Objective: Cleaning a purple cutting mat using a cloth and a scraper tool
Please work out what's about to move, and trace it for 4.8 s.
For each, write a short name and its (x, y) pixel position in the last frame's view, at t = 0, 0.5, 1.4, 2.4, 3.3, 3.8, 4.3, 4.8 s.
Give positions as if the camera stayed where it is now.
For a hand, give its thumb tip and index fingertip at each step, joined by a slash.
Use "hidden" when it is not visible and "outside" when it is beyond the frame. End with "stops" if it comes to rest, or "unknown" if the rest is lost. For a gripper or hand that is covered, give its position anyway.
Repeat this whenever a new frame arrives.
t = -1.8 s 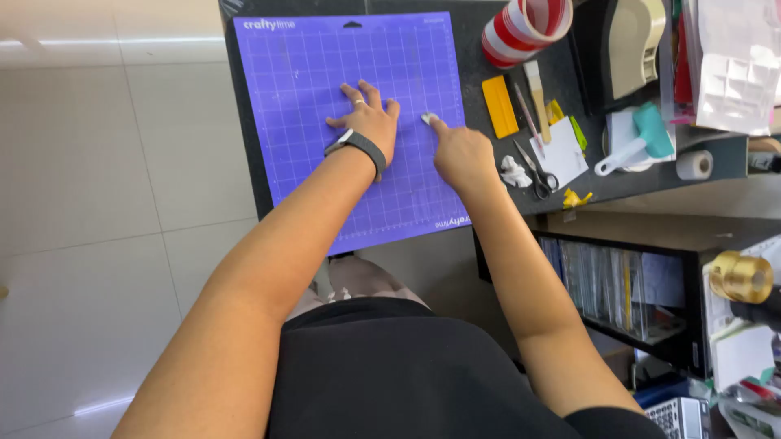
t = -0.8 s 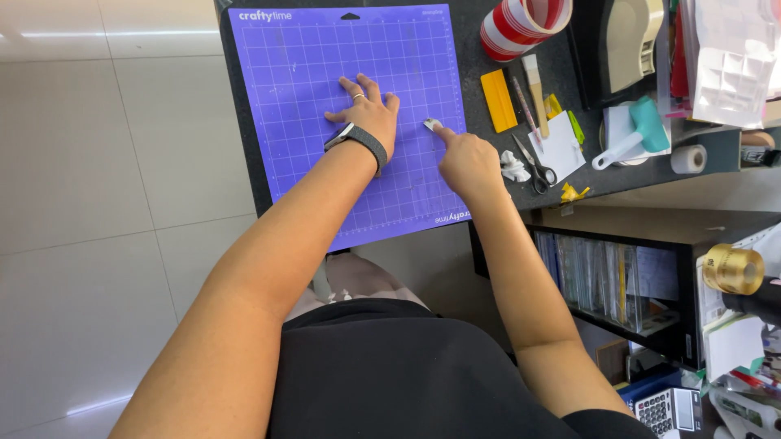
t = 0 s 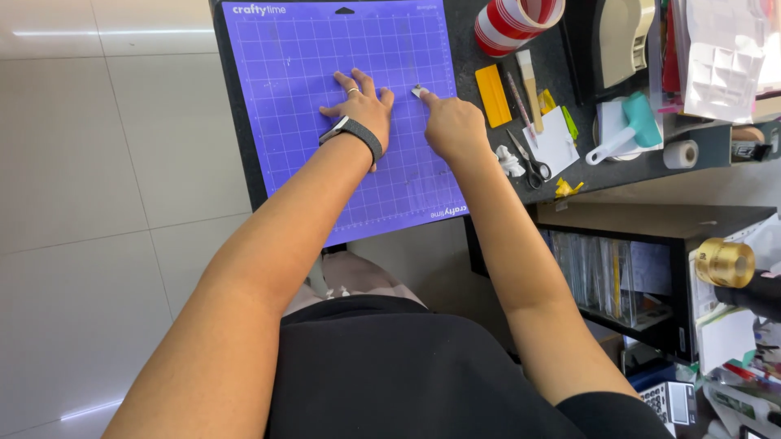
metal scraper with white handle: (422, 95) (427, 121) (418, 77) (417, 65) (409, 43) (408, 44) (405, 32) (404, 26)
left hand: (368, 175)/(383, 89) (369, 172)/(382, 87) (370, 174)/(384, 87) (370, 115)/(388, 88) (372, 175)/(382, 88) (373, 123)/(387, 92) (366, 130)/(384, 92) (364, 122)/(380, 92)
right hand: (444, 119)/(422, 92) (451, 147)/(425, 119) (438, 102)/(417, 74) (436, 82)/(416, 65) (428, 63)/(405, 39) (427, 59)/(409, 47) (421, 46)/(404, 36) (422, 46)/(404, 33)

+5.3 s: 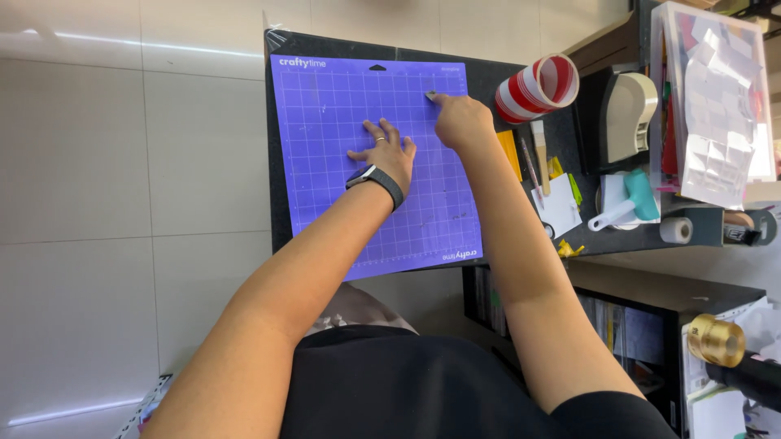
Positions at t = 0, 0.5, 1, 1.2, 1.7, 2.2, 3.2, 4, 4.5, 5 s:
metal scraper with white handle: (434, 98) (433, 77) (499, 220) (530, 259) (539, 232) (541, 241) (560, 237) (578, 230) (573, 231) (568, 223)
crumpled white cloth: (527, 221) (527, 221) (527, 221) (527, 221) (530, 224) (537, 225) (544, 235) (560, 237) (546, 236) (535, 228)
left hand: (389, 168)/(406, 140) (396, 175)/(410, 144) (391, 216)/(389, 166) (392, 203)/(392, 177) (524, 225)/(507, 224) (528, 217)/(525, 216) (536, 227)/(547, 210) (541, 228)/(544, 217) (526, 224)/(523, 220) (524, 213)/(535, 209)
right hand: (451, 118)/(434, 102) (442, 100)/(430, 78) (497, 238)/(511, 211) (529, 269)/(535, 252) (532, 235)/(538, 231) (534, 238)/(536, 239) (539, 229)/(541, 217) (556, 226)/(560, 225) stops

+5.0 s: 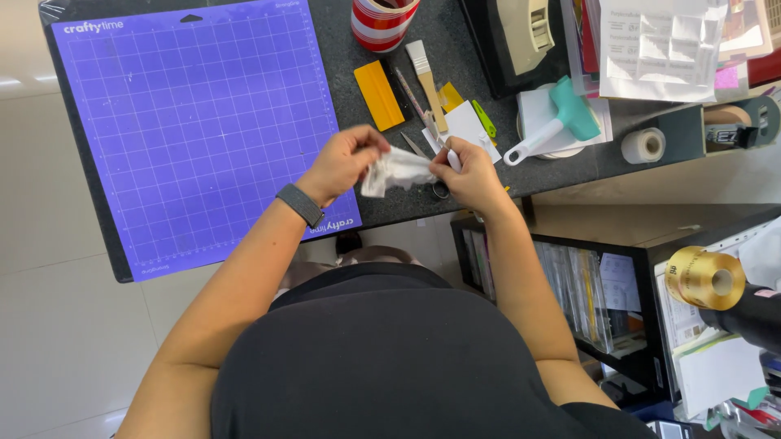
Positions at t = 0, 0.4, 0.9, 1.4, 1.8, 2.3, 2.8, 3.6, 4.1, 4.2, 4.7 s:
metal scraper with white handle: (453, 159) (425, 171) (440, 163) (413, 192) (435, 208) (427, 204) (380, 197) (390, 114) stops
crumpled white cloth: (395, 171) (403, 180) (401, 171) (400, 166) (400, 168) (402, 173) (389, 170) (377, 176) (366, 186) (361, 195) (282, 21)
left hand: (378, 155)/(389, 148) (387, 176)/(387, 176) (371, 163)/(377, 164) (384, 179)/(381, 158) (383, 180)/(382, 158) (384, 182)/(382, 161) (261, 176)/(240, 133) (218, 187)/(195, 116) stops
right hand: (433, 171)/(436, 167) (424, 178)/(430, 177) (433, 169)/(439, 157) (422, 207)/(409, 187) (447, 222)/(434, 195) (449, 219)/(429, 207) (391, 217)/(375, 193) (387, 169)/(392, 144) (369, 182)/(386, 163) (368, 189)/(374, 182) (315, 37)/(286, 15)

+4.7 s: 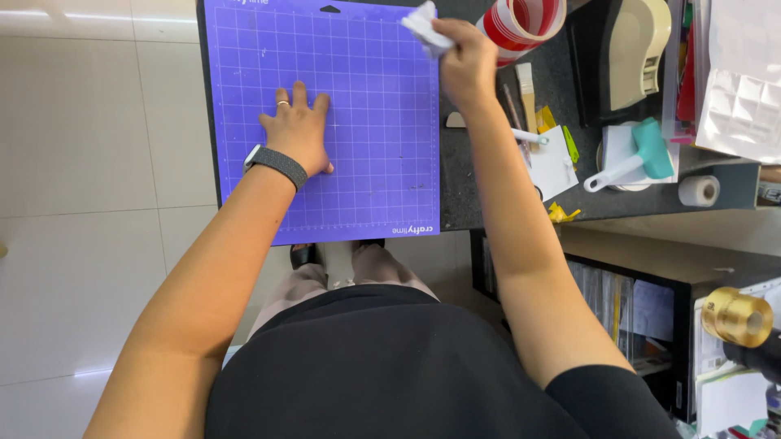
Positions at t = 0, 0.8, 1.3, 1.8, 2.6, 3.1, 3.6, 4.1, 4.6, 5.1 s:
crumpled white cloth: (427, 29) (402, 66) (383, 162) (369, 188) (409, 173) (413, 162) (399, 225) (397, 208) (420, 232) (406, 197)
left hand: (331, 174)/(322, 103) (322, 179)/(329, 91) (325, 177)/(330, 87) (324, 178)/(334, 89) (322, 179)/(332, 90) (321, 178)/(330, 90) (320, 180)/(339, 95) (320, 180)/(331, 88) stops
right hand: (453, 49)/(432, 24) (411, 78)/(398, 73) (394, 177)/(380, 169) (359, 205)/(361, 195) (417, 181)/(410, 170) (424, 169)/(414, 163) (408, 233)/(401, 228) (399, 219)/(389, 207) (417, 229)/(417, 222) (412, 201)/(403, 190)

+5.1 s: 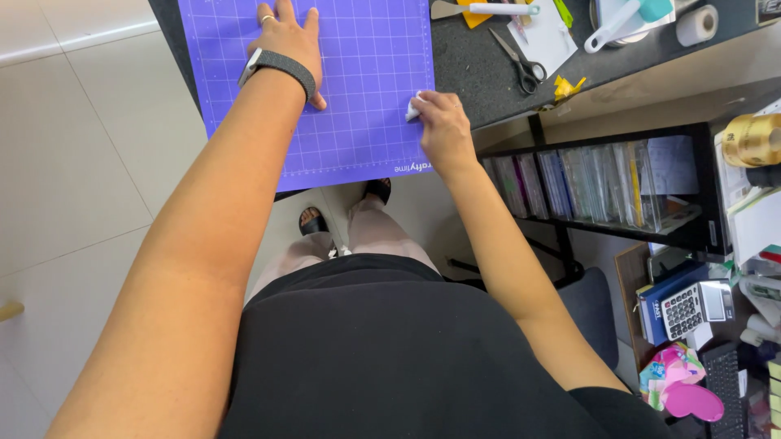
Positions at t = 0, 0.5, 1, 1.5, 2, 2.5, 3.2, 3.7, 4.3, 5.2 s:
metal scraper with white handle: (484, 9) (484, 9) (484, 9) (484, 9) (484, 9) (484, 9) (484, 9) (484, 9) (484, 9) outside
crumpled white cloth: (416, 107) (453, 151) (415, 88) (419, 79) (413, 61) (396, 129) (365, 138) (380, 145) (466, 123) (477, 65)
left hand: (325, 113)/(311, 8) (327, 114)/(312, 7) (331, 110)/(304, 5) (338, 104)/(299, 2) (341, 101)/outside (341, 102)/outside (338, 102)/outside (336, 100)/outside (336, 101)/outside (345, 95)/outside
right hand: (423, 110)/(412, 101) (454, 150)/(456, 140) (429, 89)/(415, 86) (435, 77)/(423, 76) (427, 57)/(416, 54) (417, 132)/(405, 125) (381, 143)/(365, 132) (396, 145)/(384, 137) (483, 120)/(468, 113) outside

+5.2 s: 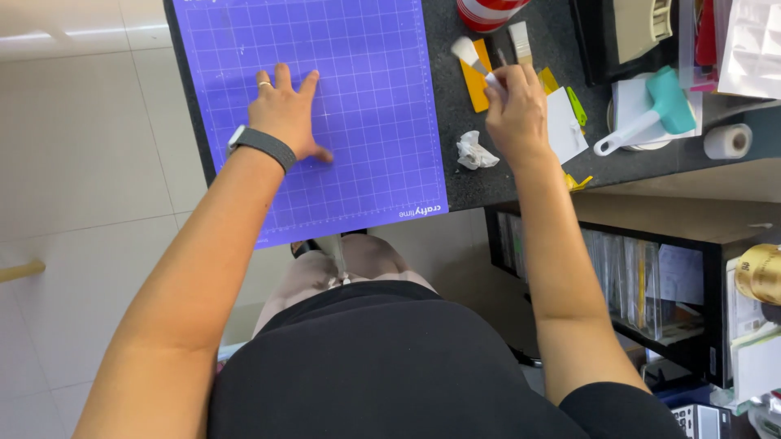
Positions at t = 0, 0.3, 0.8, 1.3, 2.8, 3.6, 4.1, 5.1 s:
metal scraper with white handle: (491, 78) (421, 173) (367, 77) (364, 69) (372, 1) (368, 45) (343, 29) (322, 5)
left hand: (334, 164)/(313, 71) (334, 156)/(314, 76) (329, 156)/(305, 51) (329, 157)/(306, 49) (334, 154)/(313, 45) (310, 118)/(306, 54) (338, 152)/(306, 57) (338, 151)/(302, 63)
right hand: (492, 89)/(495, 84) (421, 185)/(403, 158) (383, 98)/(370, 71) (385, 91)/(368, 66) (387, 25)/outside (389, 74)/(370, 51) (365, 56)/(344, 26) (340, 31)/outside

